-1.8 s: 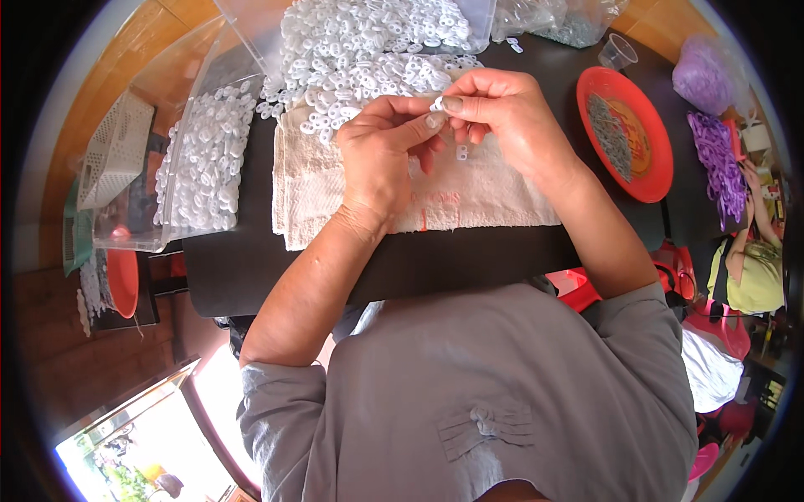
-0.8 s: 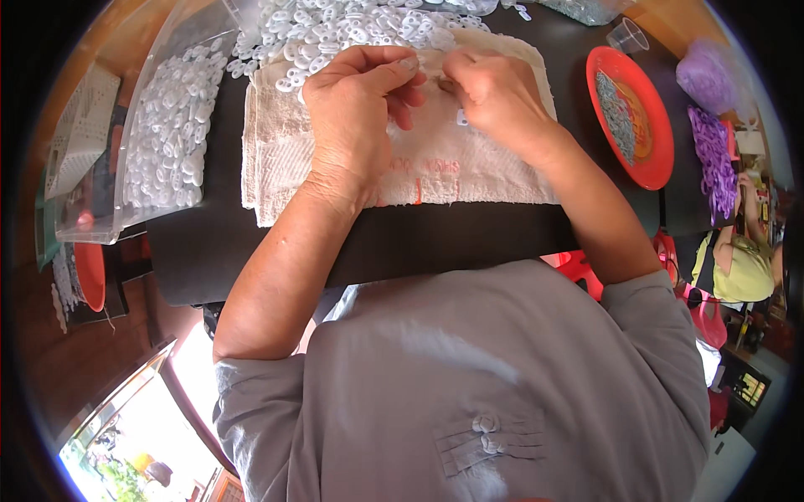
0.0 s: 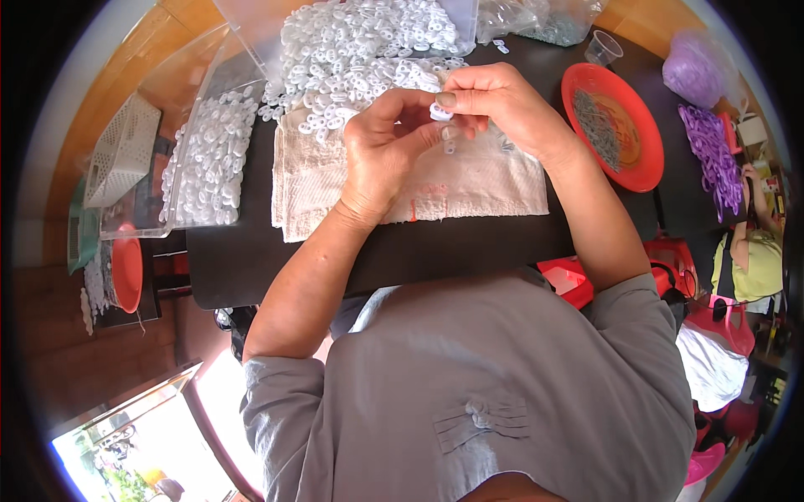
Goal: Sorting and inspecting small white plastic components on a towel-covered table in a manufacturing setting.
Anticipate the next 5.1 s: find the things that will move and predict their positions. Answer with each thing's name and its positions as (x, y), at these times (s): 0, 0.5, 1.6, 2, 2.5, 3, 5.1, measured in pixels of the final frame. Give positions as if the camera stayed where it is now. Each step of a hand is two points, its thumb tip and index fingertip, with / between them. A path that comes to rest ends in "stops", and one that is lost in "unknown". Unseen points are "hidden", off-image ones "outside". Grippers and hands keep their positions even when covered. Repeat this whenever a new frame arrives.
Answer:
white oval plastic shell: (441, 112) (422, 103) hidden hidden hidden hidden hidden
left hand: (443, 130)/(436, 106) (427, 112)/(414, 101) (432, 151)/(435, 135) (430, 152)/(429, 141) (433, 137)/(430, 124) (423, 123)/(420, 122) outside
right hand: (443, 99)/(449, 117) (433, 93)/(433, 114) (464, 140)/(460, 134) (467, 143)/(463, 137) (453, 125)/(452, 127) (439, 111)/(440, 120) (509, 122)/(501, 119)

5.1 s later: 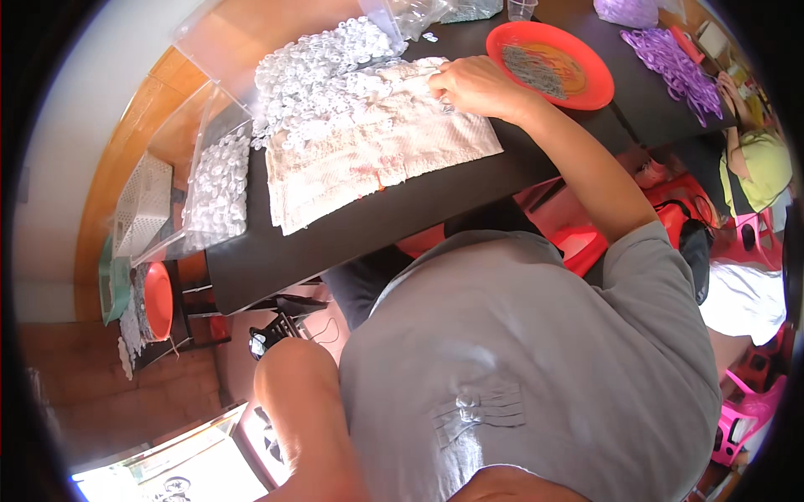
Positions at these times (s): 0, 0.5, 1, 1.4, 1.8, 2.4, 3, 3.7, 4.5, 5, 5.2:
right hand: (453, 94)/(446, 93) (446, 89)/(440, 86) (442, 79)/(437, 78) (441, 77)/(435, 75) (440, 73)/(437, 71) (439, 84)/(434, 81) (434, 109)/(425, 102) (412, 96)/(409, 89) (413, 81)/(405, 77) (413, 100)/(407, 95) (409, 99)/(402, 96)

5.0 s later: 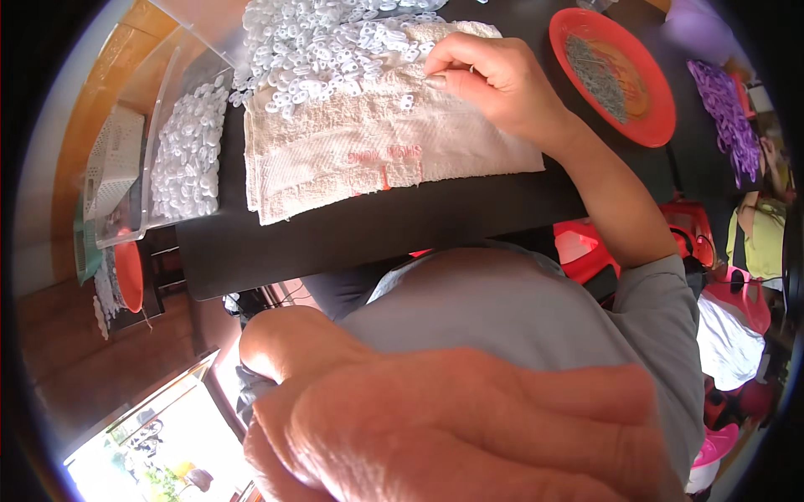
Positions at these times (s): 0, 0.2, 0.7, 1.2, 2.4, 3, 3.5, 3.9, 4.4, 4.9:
small white plastic insert: (406, 102) (406, 102) (406, 102) (406, 102) hidden (367, 51) (373, 62) (377, 63) (377, 78) (380, 71)
left hand: (538, 453)/(631, 428) (495, 491)/(581, 496) outside (467, 214)/(487, 193) (424, 123)/(419, 118) (367, 48)/(369, 48) (372, 61)/(378, 60) (377, 64)/(381, 63) (382, 81)/(383, 78) (380, 76)/(380, 74)
right hand: (447, 77)/(441, 69) (442, 76)/(434, 69) (442, 88)/(439, 84) (453, 69)/(447, 63) (443, 76)/(437, 70) (405, 45)/(409, 49) (402, 56)/(401, 52) (400, 57)/(405, 54) (406, 72)/(396, 70) (407, 68)/(402, 69)

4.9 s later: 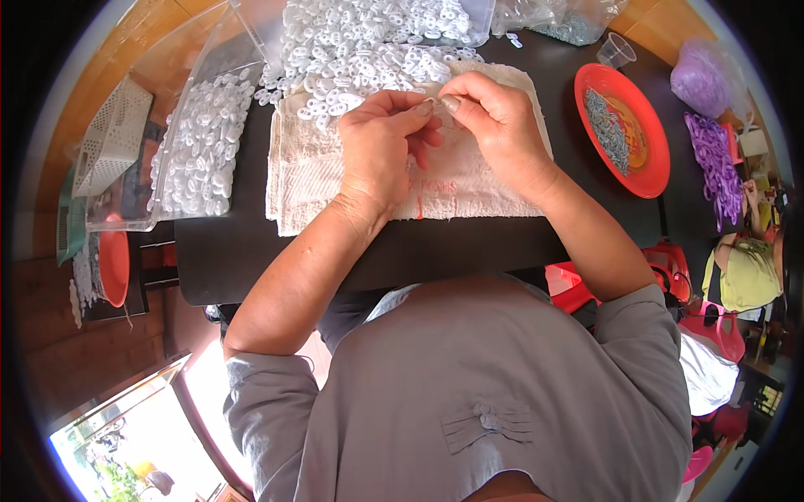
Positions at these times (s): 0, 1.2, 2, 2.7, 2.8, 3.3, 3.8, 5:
small white plastic insert: (435, 103) hidden hidden hidden hidden (411, 84) (415, 85) hidden
white oval plastic shell: hidden hidden hidden (428, 65) (429, 67) (431, 72) hidden (438, 95)
left hand: (426, 106)/(425, 103) (367, 75)/(368, 77) (388, 81)/(393, 85) (395, 84)/(397, 87) (400, 84)/(401, 87) (405, 84)/(403, 86) (407, 87)/(405, 89) (436, 107)/(432, 81)
right hand: (453, 103)/(448, 103) (428, 79)/(426, 73) (431, 81)/(430, 75) (435, 66)/(427, 67) (442, 65)/(434, 69) (444, 71)/(436, 75) unknown

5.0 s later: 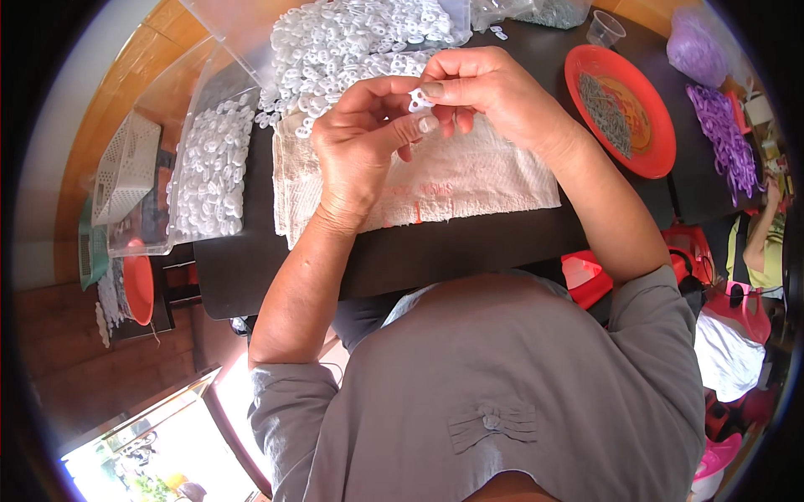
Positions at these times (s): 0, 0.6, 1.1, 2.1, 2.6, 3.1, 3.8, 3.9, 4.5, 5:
white oval plastic shell: (420, 100) (419, 113) (416, 112) (163, 101) hidden hidden hidden hidden hidden hidden
white oval plastic shell: hidden hidden hidden hidden hidden hidden (441, 122) (438, 146) stops
small white plastic insert: hidden hidden hidden hidden hidden hidden (422, 101) (423, 103) (427, 104) (430, 120)
left hand: (420, 113)/(412, 88) (428, 125)/(411, 100) (431, 127)/(413, 107) (167, 117)/(151, 114) (377, 112)/(380, 104) (415, 114)/(411, 110) (412, 105)/(417, 109) (414, 104)/(419, 108) (426, 106)/(437, 112) (421, 116)/(423, 120)
right hand: (427, 86)/(425, 102) (422, 99)/(430, 120) (421, 98)/(422, 118) (450, 72)/(447, 74) (427, 93)/(422, 90) (471, 92)/(469, 86) (452, 116)/(458, 112) (450, 109)/(451, 105) (442, 104)/(437, 103) (510, 108)/(506, 104)

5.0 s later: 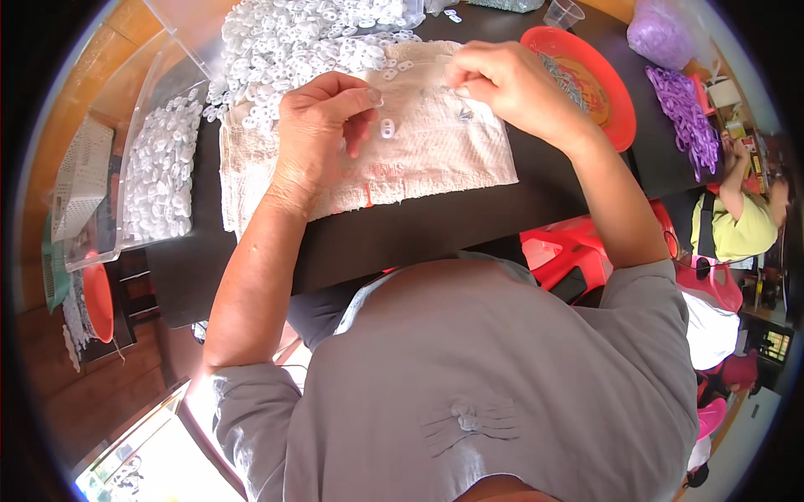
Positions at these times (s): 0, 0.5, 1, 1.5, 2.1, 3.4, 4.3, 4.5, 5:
white oval plastic shell: (387, 128) (387, 128) (387, 128) (387, 128) (387, 128) (387, 128) (387, 128) (387, 128) (391, 102)
left hand: (370, 96)/(373, 99) (388, 124)/(386, 119) (380, 117)/(381, 111) (378, 106)/(377, 106) (372, 92)/(373, 95) (377, 94)/(381, 94) (373, 90)/(375, 89) (371, 91)/(373, 91) (343, 79)/(344, 82)
right hand: (464, 84)/(459, 81) (472, 102)/(465, 101) (478, 112)/(468, 111) (474, 109)/(470, 112) (434, 100)/(427, 95) (394, 90)/(387, 92) (398, 86)/(400, 82) (393, 90)/(395, 86) (390, 128)/(402, 121)

